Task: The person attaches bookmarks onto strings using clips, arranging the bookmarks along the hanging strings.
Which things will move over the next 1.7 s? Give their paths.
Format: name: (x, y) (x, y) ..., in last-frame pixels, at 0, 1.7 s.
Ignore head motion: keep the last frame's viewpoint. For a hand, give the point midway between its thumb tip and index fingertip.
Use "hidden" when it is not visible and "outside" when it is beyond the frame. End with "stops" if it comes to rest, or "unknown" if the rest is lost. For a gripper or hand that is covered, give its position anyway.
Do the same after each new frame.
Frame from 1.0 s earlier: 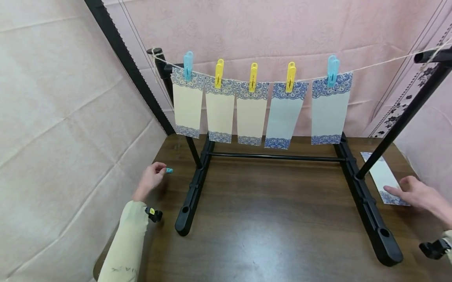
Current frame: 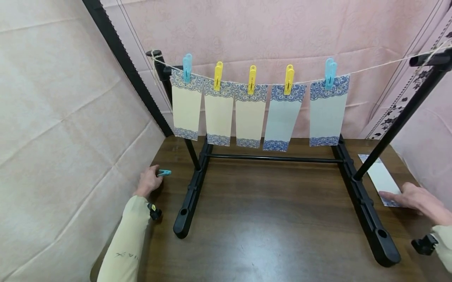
light blue patterned bookmark: (381, 180) (389, 168)
right hand: (392, 195) (410, 180)

